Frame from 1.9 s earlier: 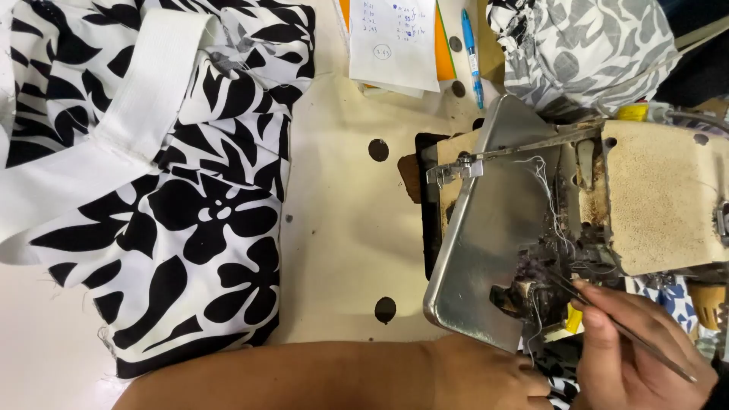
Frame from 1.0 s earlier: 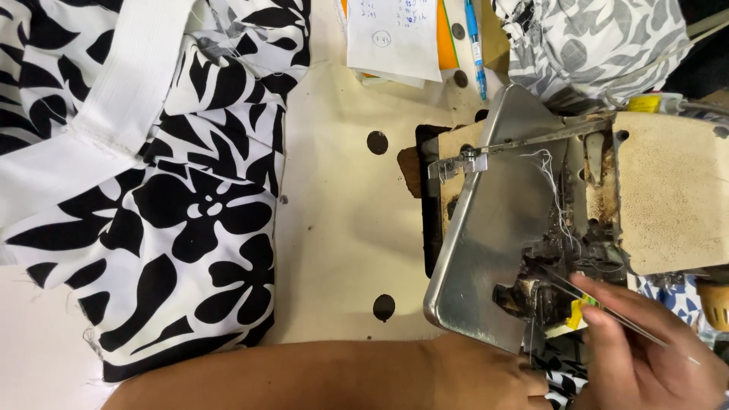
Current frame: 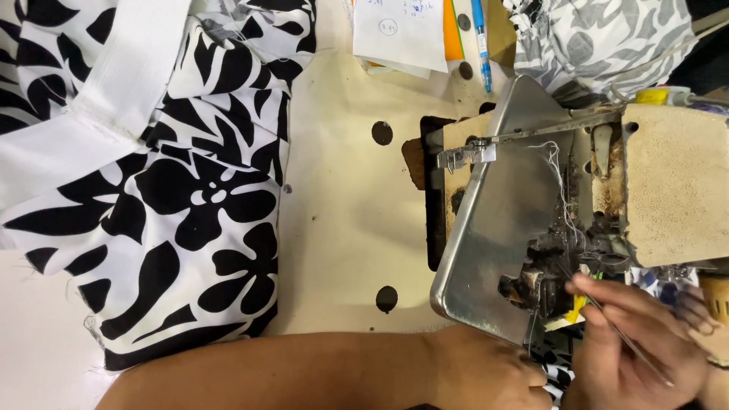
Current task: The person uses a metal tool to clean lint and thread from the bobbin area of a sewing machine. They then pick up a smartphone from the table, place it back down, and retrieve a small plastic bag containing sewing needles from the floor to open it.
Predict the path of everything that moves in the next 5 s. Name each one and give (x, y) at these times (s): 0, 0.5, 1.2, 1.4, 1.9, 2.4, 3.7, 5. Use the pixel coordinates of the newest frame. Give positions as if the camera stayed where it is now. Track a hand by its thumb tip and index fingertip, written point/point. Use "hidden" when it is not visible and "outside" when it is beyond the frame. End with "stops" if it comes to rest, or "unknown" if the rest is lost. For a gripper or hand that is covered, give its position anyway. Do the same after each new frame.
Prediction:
metal tweezers: (615, 328) (642, 335) (616, 321) (609, 321) (620, 324) (578, 302) hidden (586, 334)
left hand: outside/(519, 408) outside/(518, 409) outside/(519, 404) outside/(520, 406) outside/(519, 404) outside/(514, 406) (596, 352)/(568, 375) (602, 378)/(575, 403)
right hand: (588, 310)/(595, 301) (653, 366)/(660, 330) (596, 303)/(590, 297) (584, 307)/(582, 289) (598, 295)/(594, 297) (548, 284)/(552, 277) (561, 320)/(566, 306) (588, 367)/(586, 335)

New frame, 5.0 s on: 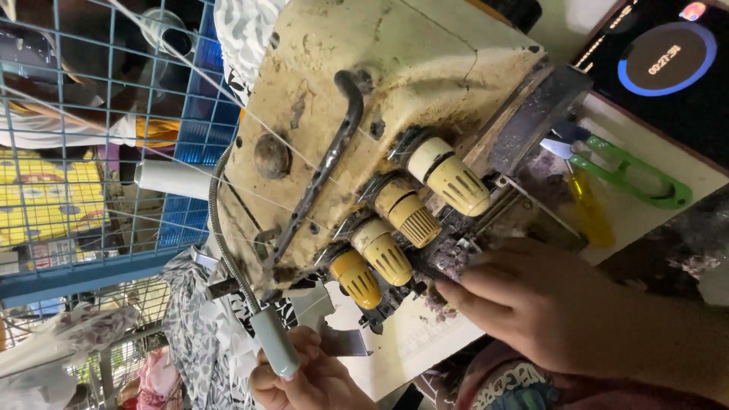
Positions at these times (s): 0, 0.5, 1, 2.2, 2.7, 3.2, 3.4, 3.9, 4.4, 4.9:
metal tweezers: (439, 277) hidden hidden (504, 241) (478, 270) (520, 269) (530, 254) (510, 265) (530, 232) (501, 235)
left hand: (285, 362)/(292, 378) (285, 365)/(290, 376) (283, 364)/(289, 370) (279, 369)/(285, 395) (284, 390)/(278, 406) (288, 386)/(288, 386) (293, 388)/(298, 380) (297, 382)/(300, 377) (314, 373)/(312, 370) (328, 367)/(321, 364)
right hand: (471, 311)/(438, 279) (443, 271)/(417, 259) (464, 259)/(441, 253) (532, 264)/(526, 248) (509, 293)/(504, 274) (558, 304)/(555, 283) (564, 287)/(570, 265) (540, 291)/(543, 275) (552, 243)/(551, 234) (510, 239)/(503, 229)

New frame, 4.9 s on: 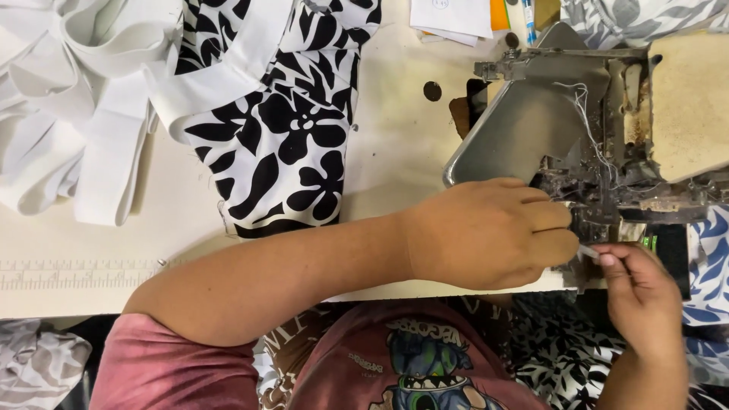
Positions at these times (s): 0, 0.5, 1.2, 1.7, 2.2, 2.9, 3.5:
metal tweezers: (589, 252) (601, 241) (599, 253) (552, 288) (511, 310) (582, 294) (624, 383)
left hand: (541, 256)/(547, 249) (540, 265)/(548, 252) (545, 263)/(553, 250) (553, 259)/(551, 252) (548, 254)/(547, 251) outside/(594, 380) (697, 318)/(632, 302)
right hand: (607, 259)/(598, 250) (608, 248)/(605, 241) (610, 253)/(601, 250) (560, 298)/(557, 281) (534, 324)/(536, 319) (570, 307)/(537, 306) (605, 367)/(615, 356)

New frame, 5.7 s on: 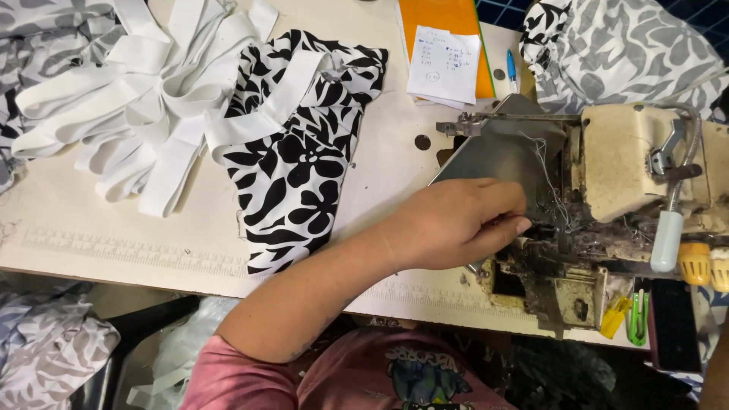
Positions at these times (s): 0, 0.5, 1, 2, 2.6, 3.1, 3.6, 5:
metal tweezers: hidden hidden (690, 373) (640, 356) (647, 357) (643, 355) (650, 358) (619, 334)
left hand: (519, 224)/(508, 222) (539, 230)/(525, 227) (641, 316)/(621, 310) (589, 288)/(567, 289) (580, 285)/(567, 287) (576, 279)/(571, 280) (571, 277)/(562, 281) (542, 245)/(539, 257)

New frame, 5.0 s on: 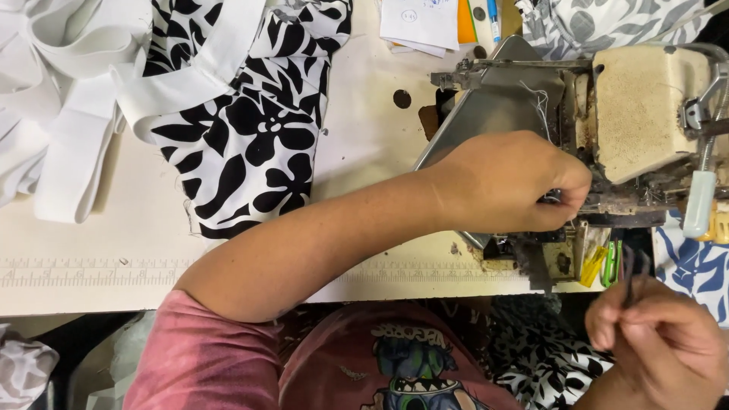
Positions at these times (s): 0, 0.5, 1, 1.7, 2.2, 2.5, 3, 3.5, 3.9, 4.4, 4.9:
metal tweezers: (632, 290) (668, 334) (644, 269) (630, 256) (627, 252) (627, 250) stops
left hand: (561, 206)/(557, 219) (548, 194)/(541, 207) (544, 191)/(536, 202) (541, 191)/(527, 197) (541, 187)/(528, 197) (530, 192)/(539, 196) (541, 178)/(558, 183) stops
right hand: (631, 328)/(628, 316) (664, 338)/(655, 319) (633, 271)/(669, 270) (626, 254)/(650, 259) (624, 253)/(647, 254) (615, 241)/(634, 245) (593, 211)/(604, 219) stops

